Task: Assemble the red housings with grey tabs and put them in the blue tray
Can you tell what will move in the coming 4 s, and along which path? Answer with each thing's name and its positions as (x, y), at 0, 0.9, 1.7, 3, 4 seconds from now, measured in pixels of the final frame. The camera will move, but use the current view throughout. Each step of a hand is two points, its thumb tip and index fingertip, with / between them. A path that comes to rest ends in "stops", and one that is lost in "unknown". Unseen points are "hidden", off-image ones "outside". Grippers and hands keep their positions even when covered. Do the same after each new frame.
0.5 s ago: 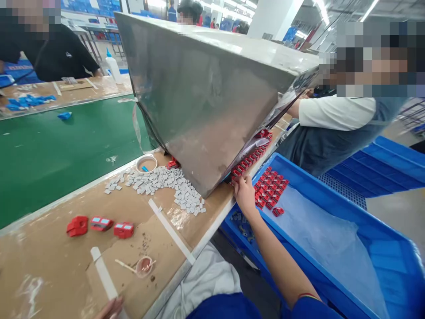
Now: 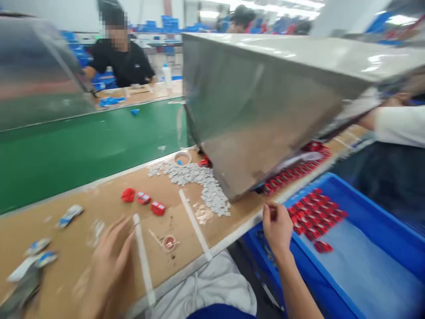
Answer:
red plastic housing: (128, 195) (122, 267) (135, 280) (154, 277) (153, 275)
thin glue applicator stick: hidden hidden (171, 240) (160, 265) (174, 246)
right hand: (264, 205)/(263, 205) (230, 222)/(234, 219) (170, 240)/(171, 245) (161, 262)/(167, 269) (180, 235)/(176, 226)

